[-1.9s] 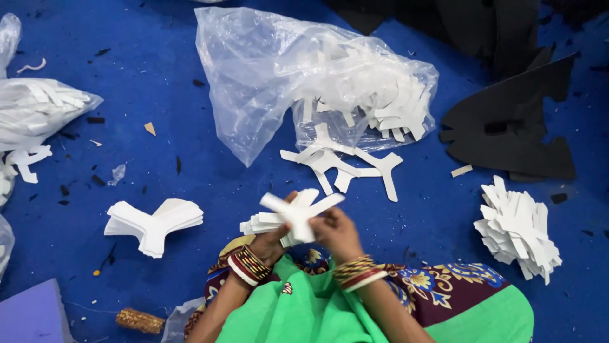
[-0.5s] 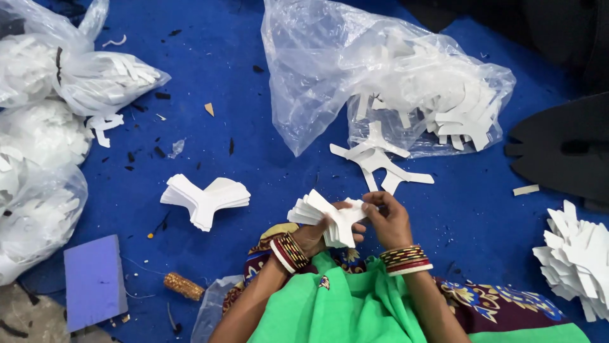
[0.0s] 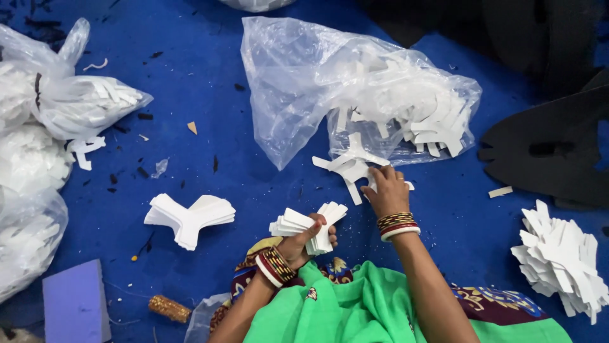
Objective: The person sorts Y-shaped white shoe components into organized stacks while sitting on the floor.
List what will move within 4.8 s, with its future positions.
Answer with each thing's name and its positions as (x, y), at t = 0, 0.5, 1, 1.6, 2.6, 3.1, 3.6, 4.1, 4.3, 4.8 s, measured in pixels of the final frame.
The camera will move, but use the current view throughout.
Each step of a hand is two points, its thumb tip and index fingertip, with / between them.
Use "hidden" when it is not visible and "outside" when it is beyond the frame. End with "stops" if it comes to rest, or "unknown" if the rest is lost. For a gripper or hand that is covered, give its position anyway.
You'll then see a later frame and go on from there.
white Y-shaped piece: (356, 152) (356, 152) (426, 198) (314, 234) (325, 232) hidden hidden hidden hidden hidden
white Y-shaped piece: hidden (386, 191) (386, 191) (386, 191) (386, 191) (386, 191) (398, 192) (364, 214) (346, 220) (331, 223)
white Y-shaped piece: (381, 184) (388, 224) stops
left hand: (319, 222)/(324, 225) (318, 218)/(324, 220) (318, 219)/(327, 216) (327, 223)/(334, 218) (324, 226)/(338, 213) (318, 221)/(326, 224) (317, 219)/(333, 216) (326, 223)/(335, 208) (329, 228)/(336, 209) (328, 227)/(336, 215)
right hand: (364, 190)/(372, 168) (407, 213)/(408, 208) (462, 226)/(461, 214) (339, 249)/(345, 242) (354, 219)/(355, 212) (361, 219)/(365, 209) (392, 207)/(398, 187) (351, 222)/(351, 216) (341, 228)/(341, 218) (339, 231)/(334, 227)

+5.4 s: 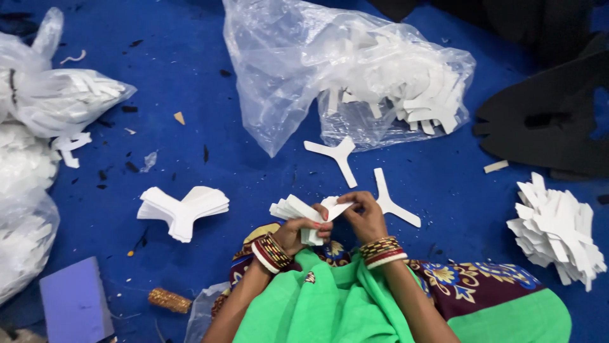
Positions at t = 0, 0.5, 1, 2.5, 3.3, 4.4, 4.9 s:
stack of white Y-shaped pieces: (307, 215) (307, 211) (297, 213) (296, 209) (303, 215) stops
white Y-shaped piece: (384, 203) (383, 201) (319, 210) hidden hidden hidden hidden
white Y-shaped piece: (340, 153) (340, 153) (340, 153) (326, 203) hidden hidden hidden
loose bunch of white Y-shaped pieces: (427, 101) (427, 101) (427, 101) (427, 101) (424, 71) (391, 179) (385, 176)
left hand: (318, 222)/(324, 217) (323, 212)/(328, 208) (315, 211)/(326, 195) (301, 204)/(311, 188) (302, 209)/(306, 207) (302, 208)/(309, 206) (304, 212)/(312, 208)
right hand: (345, 209)/(343, 201) (375, 202)/(390, 193) (313, 212)/(314, 204) (333, 199)/(336, 198) (409, 96)/(428, 61) (412, 210)/(424, 187) (422, 216)/(425, 209)

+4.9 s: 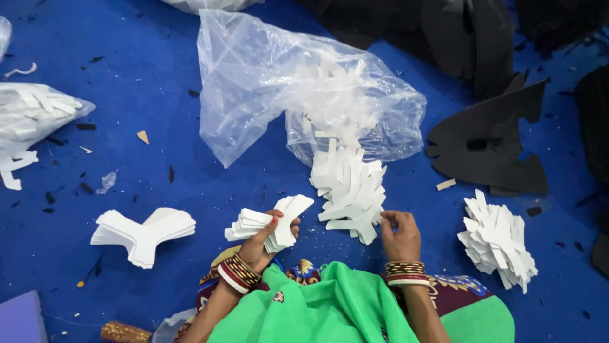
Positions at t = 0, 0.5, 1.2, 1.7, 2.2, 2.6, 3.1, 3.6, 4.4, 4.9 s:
white Y-shaped piece: (360, 224) (366, 224) (516, 252) hidden hidden hidden hidden hidden hidden hidden
white Y-shaped piece: hidden (349, 209) (349, 209) (352, 211) (327, 212) (297, 223) hidden hidden hidden hidden
white Y-shaped piece: hidden hidden hidden hidden hidden hidden (359, 194) (286, 222) hidden hidden
white Y-shaped piece: hidden hidden hidden hidden hidden hidden hidden (366, 209) (411, 201) hidden
left hand: (275, 218)/(282, 215) (274, 217)/(283, 212) (273, 218)/(281, 213) (274, 219)/(282, 213) (278, 221)/(286, 208) (277, 219)/(290, 215) (286, 228)/(291, 216) (281, 221)/(288, 213) stops
right hand: (382, 220)/(384, 214) (372, 233)/(378, 232) (511, 260)/(532, 271) (357, 219)/(369, 213) (338, 226)/(338, 222) (335, 214)/(340, 205) (355, 204)/(372, 194) (316, 228)/(319, 221) (423, 220)/(430, 220) (379, 221)/(388, 210)

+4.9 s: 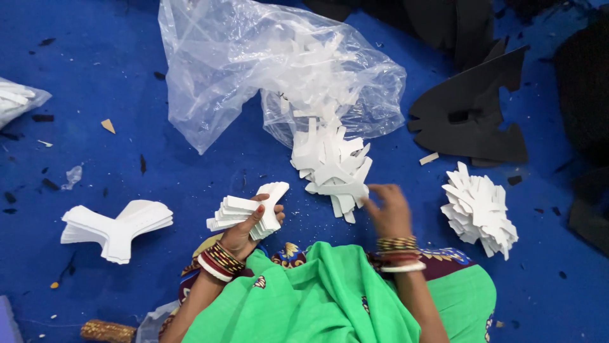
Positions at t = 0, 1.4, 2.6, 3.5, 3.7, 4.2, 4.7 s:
white Y-shaped piece: (354, 189) (265, 208) hidden hidden hidden hidden hidden
white Y-shaped piece: hidden hidden (350, 193) (482, 210) hidden hidden hidden
right hand: (362, 199)/(371, 187) (302, 186)/(311, 183) (365, 202)/(366, 193) (503, 214)/(501, 203) (490, 202)/(490, 188) (331, 204)/(335, 182) (341, 207)/(357, 188)

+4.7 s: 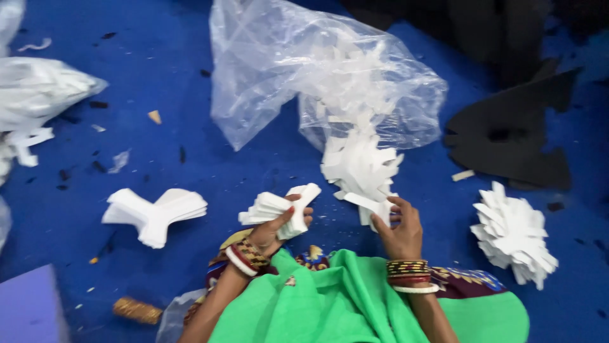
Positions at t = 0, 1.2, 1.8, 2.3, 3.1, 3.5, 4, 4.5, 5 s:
white Y-shaped piece: hidden hidden hidden (362, 162) (305, 202) (296, 208) hidden hidden hidden
white Y-shaped piece: hidden hidden hidden hidden hidden (365, 180) (365, 180) (305, 206) (304, 211)
right hand: (373, 217)/(390, 198) (359, 190)/(369, 168) (392, 213)/(399, 207) (351, 180)/(350, 177) (319, 211)/(311, 202) (361, 195)/(373, 177) (382, 200)/(381, 191) (325, 198)/(326, 202) (319, 205)/(323, 206)

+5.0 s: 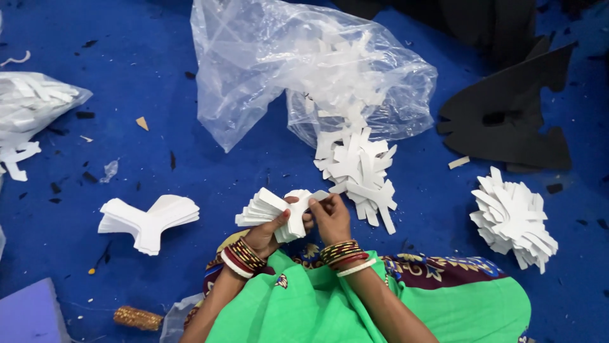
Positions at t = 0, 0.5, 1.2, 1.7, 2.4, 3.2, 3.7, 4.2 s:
white Y-shaped piece: (380, 196) (377, 198) (397, 214) (508, 204) hidden hidden hidden hidden
white Y-shaped piece: hidden hidden (364, 190) (364, 190) (368, 194) (371, 193) (300, 203) (298, 206)
right hand: (313, 201)/(317, 203) (374, 207)/(381, 192) (406, 214)/(407, 205) (508, 196)/(516, 192) (385, 194)/(387, 190) (374, 194)/(377, 182) (310, 202)/(308, 196) (306, 204)/(320, 201)

